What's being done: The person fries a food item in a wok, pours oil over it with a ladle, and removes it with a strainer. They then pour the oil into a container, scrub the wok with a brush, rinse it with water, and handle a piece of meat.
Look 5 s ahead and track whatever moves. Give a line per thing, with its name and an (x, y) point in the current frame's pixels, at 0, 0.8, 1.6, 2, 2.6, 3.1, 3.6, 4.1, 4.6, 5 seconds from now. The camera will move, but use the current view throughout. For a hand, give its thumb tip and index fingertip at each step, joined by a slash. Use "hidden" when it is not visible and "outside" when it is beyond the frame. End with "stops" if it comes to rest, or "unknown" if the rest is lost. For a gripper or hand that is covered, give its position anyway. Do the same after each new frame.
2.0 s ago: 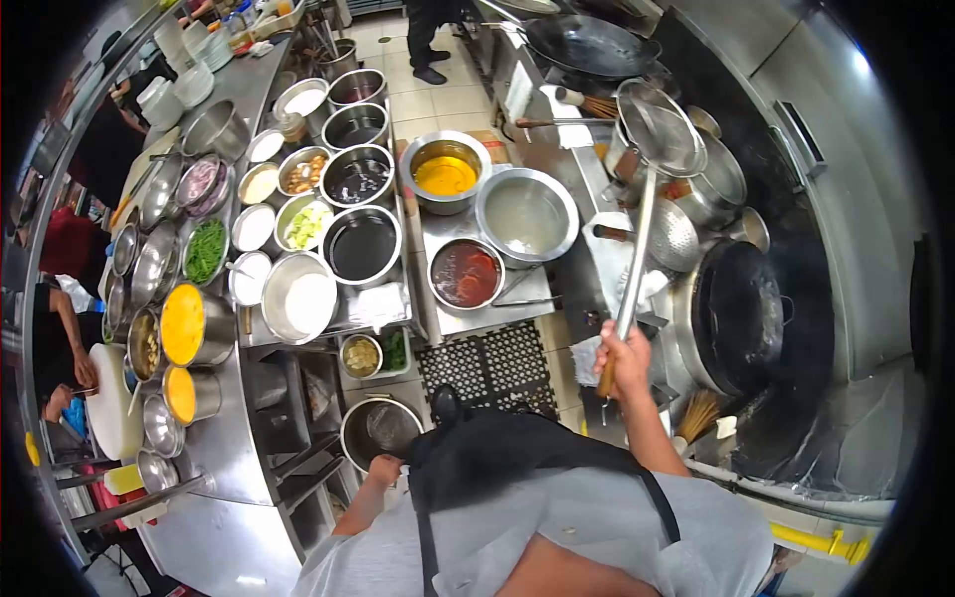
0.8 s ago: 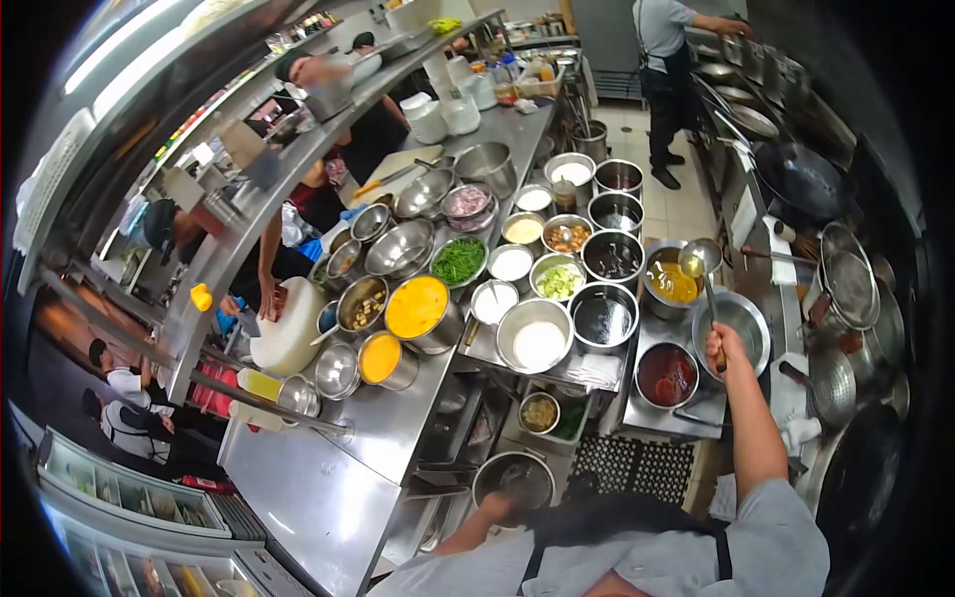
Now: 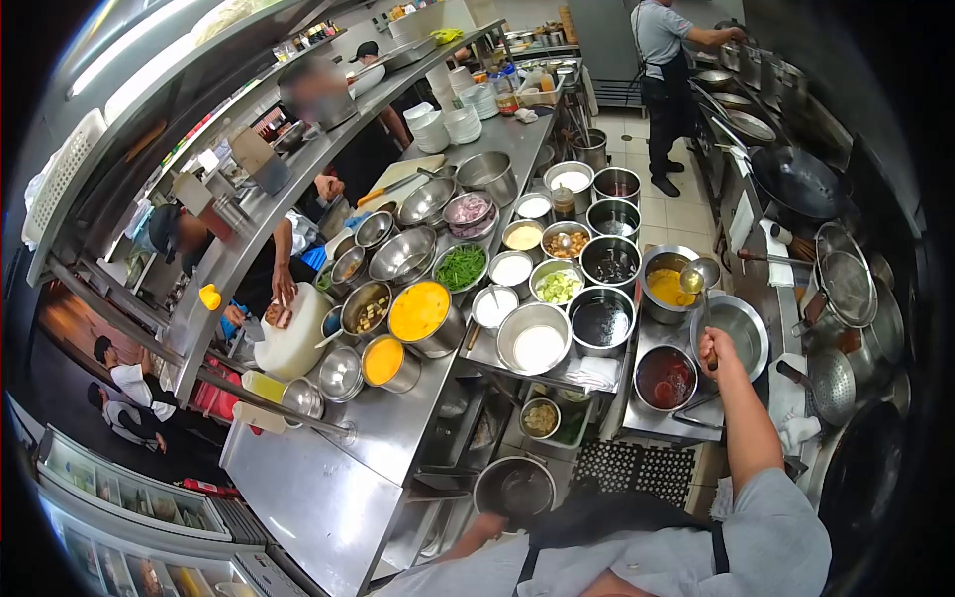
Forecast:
right hand: (707, 325)/(709, 333) (700, 338)/(701, 348) stops

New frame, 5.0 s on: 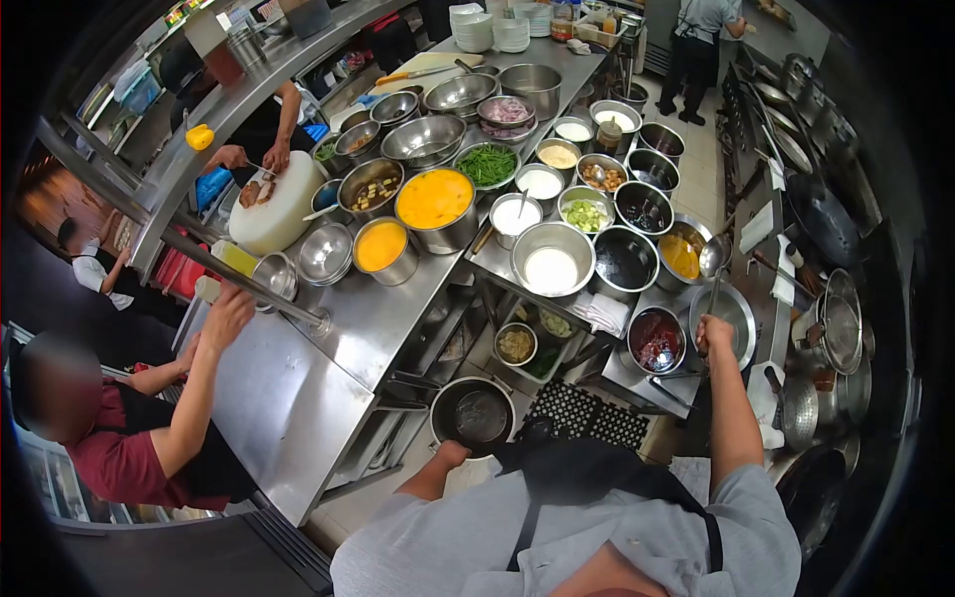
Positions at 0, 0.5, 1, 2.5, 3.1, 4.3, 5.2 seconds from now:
long steel ladle with wooden grip: (715, 287) (716, 287) (719, 294) (720, 298) (737, 291) (827, 491) (766, 295)
left hand: (466, 456)/(465, 457) (466, 456)/(467, 456) (474, 443)/(476, 439) (509, 407)/(507, 408) (516, 405)/(513, 406) (533, 435)/(530, 436) (477, 471)/(475, 470)
right hand: (704, 313)/(704, 320) (704, 313)/(705, 319) (706, 319)/(704, 327) (708, 328)/(706, 337) (743, 313)/(743, 321) (807, 540)/(811, 520) (779, 347)/(763, 332)

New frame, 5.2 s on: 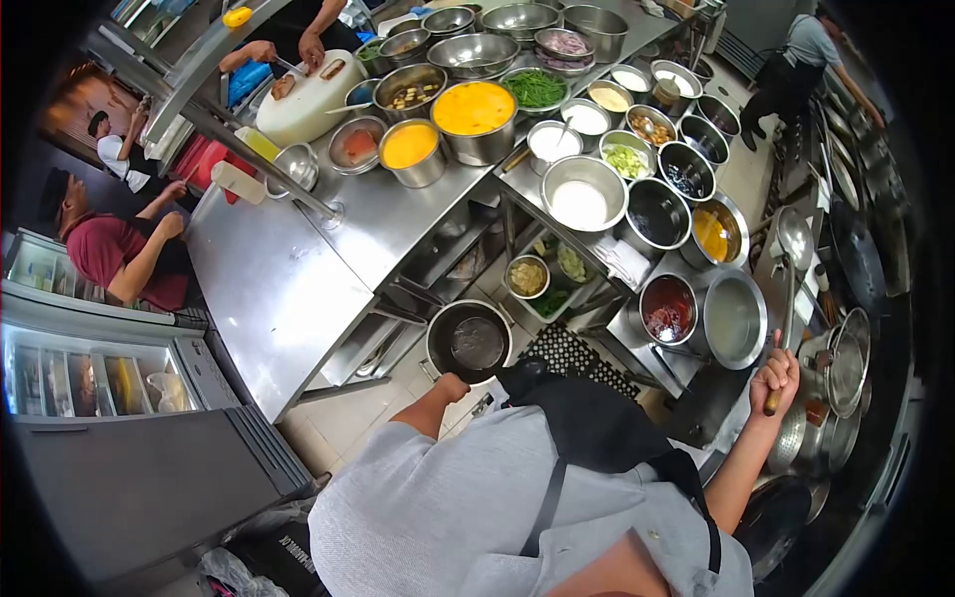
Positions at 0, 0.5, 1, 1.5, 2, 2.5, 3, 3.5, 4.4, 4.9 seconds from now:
long steel ladle with wooden grip: (789, 296) (834, 343) (815, 462) (777, 432) (775, 423) stops
white cloth with red stripes: (622, 261) (622, 261) (622, 261) (622, 261) (630, 262) (691, 349) (760, 494) (822, 462) (819, 405) (822, 405)
nested mesh strainers with wooden handle: (848, 364) (848, 364) (848, 364) (848, 364) (848, 364) (848, 364) (848, 364) (854, 361) (866, 267) (839, 249)
left hand: (462, 394)/(460, 393) (471, 370)/(475, 367) (474, 361)/(474, 359) (469, 369)/(462, 371) (647, 274)/(636, 256) (716, 347)/(712, 347) (808, 373)/(793, 376) (825, 372)/(817, 375) (826, 302)/(823, 301) (797, 292)/(795, 292)
right hand: (791, 351)/(779, 330) (823, 405)/(818, 368) (794, 464)/(790, 465) (762, 422)/(767, 431) (714, 412)/(735, 404) (715, 452)/(743, 426) (786, 498)/(786, 493) (840, 464)/(836, 470) (838, 399)/(830, 402) (837, 401)/(833, 403)

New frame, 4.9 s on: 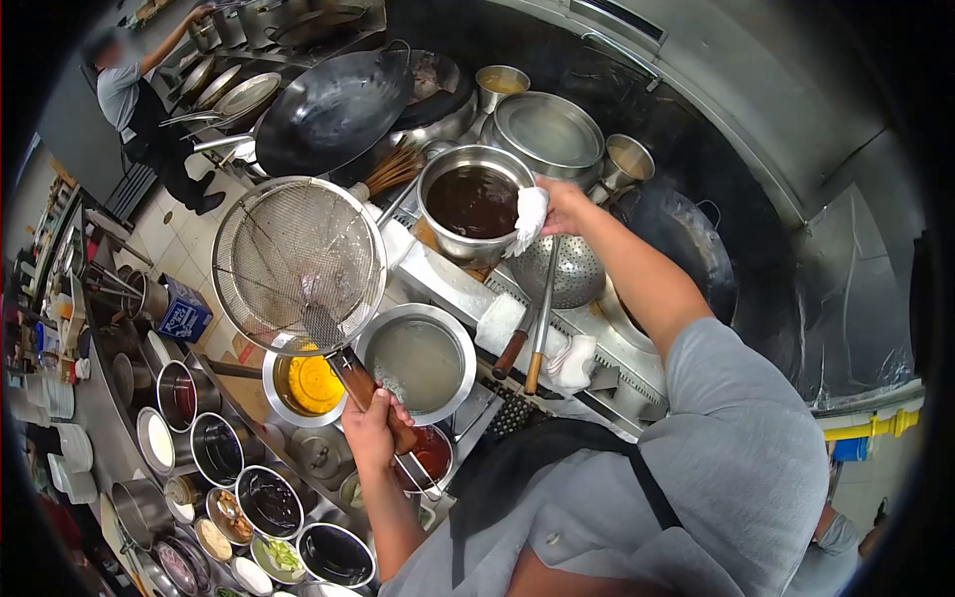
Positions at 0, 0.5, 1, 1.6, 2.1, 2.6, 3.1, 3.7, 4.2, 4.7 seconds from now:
white cloth with red stripes: (530, 218) (527, 228) (519, 213) (649, 179) (808, 270) (799, 293) (794, 278) (798, 271) stops
nested mesh strainers with wooden handle: (300, 269) (322, 242) (305, 280) (429, 226) (700, 248) (726, 272) (721, 277) (714, 266) (715, 269) (719, 276)
steel oil pot: (475, 204) (474, 205) (467, 199) (582, 155) (772, 250) (772, 286) (770, 274) (771, 264) (774, 268) (778, 268)
left hand: (383, 388)/(382, 386) (394, 368)/(392, 365) (389, 398)/(385, 396) (482, 370)/(482, 373) (692, 335)/(689, 344) (713, 344)/(711, 351) (713, 350)/(712, 355) (704, 340)/(703, 345) (704, 345)/(704, 350) (708, 349)/(707, 355)
right hand: (532, 198)/(531, 201) (514, 203)/(517, 210) (517, 189)/(519, 190) (656, 157)/(653, 159) (812, 249)/(812, 250) (804, 273)/(806, 276) (798, 252)/(797, 248) (800, 243)/(801, 237) stops

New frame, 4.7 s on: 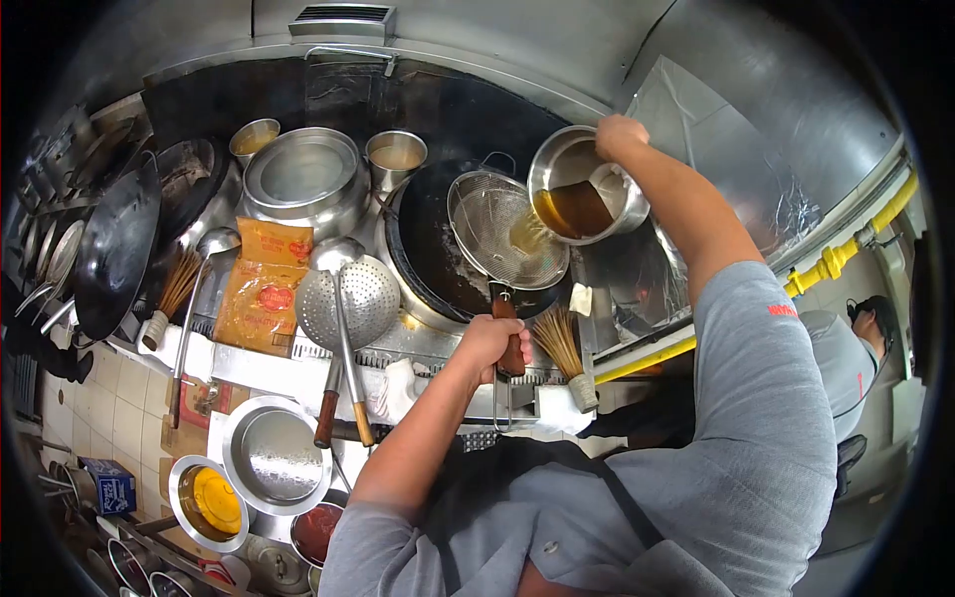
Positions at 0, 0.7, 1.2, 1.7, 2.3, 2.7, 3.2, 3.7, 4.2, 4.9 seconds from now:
white cloth with red stripes: (622, 172) (492, 104) (271, 289) (318, 186) (505, 452) (511, 469) (462, 547) outside stops
nested mesh strainers with wooden handle: (507, 233) (464, 262) (418, 235) (270, 251) (223, 272) stops
steel oil pot: (588, 185) (415, 130) (238, 278) (242, 298) stops
left hand: (521, 323)/(522, 329) (464, 341)/(464, 351) (419, 347)/(420, 358) (283, 381)/(290, 383) (244, 555)/(261, 545) outside/(431, 590) (448, 555)/(446, 543) outside outside outside
right hand: (610, 141)/(609, 133) (478, 81)/(482, 86) (260, 260)/(266, 257) (376, 155)/(387, 130) (511, 456)/(508, 448) (523, 476)/(516, 465) (492, 558)/(455, 541) (474, 343)/(478, 329) (474, 345)/(481, 330) (458, 511)/(442, 509)

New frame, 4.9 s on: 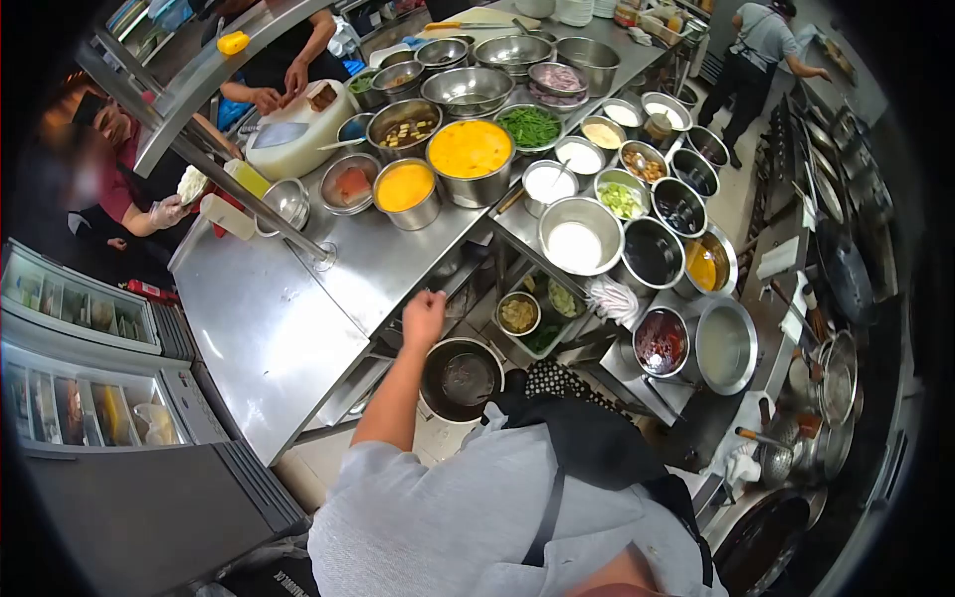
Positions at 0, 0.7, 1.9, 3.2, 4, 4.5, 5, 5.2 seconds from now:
shallow steel bowl: (351, 184) (351, 184) (351, 185) (336, 191) (362, 278) stops
reddish piece of meat: (352, 184) (352, 184) (352, 185) (340, 188) (365, 274) stops
left hand: (443, 295)/(438, 305) (420, 271)/(417, 284) (326, 200)/(318, 206) (311, 184)/(304, 192) (344, 301)/(337, 310) (369, 280)/(350, 270) (366, 266)/(348, 252) (345, 185)/(336, 169)
right hand: (642, 465)/(648, 453) (653, 428)/(654, 427) (645, 478)/(645, 479) (651, 459)/(653, 460) (660, 414)/(662, 413) (666, 431)/(667, 430) (652, 424)/(653, 425) (646, 426)/(648, 428)

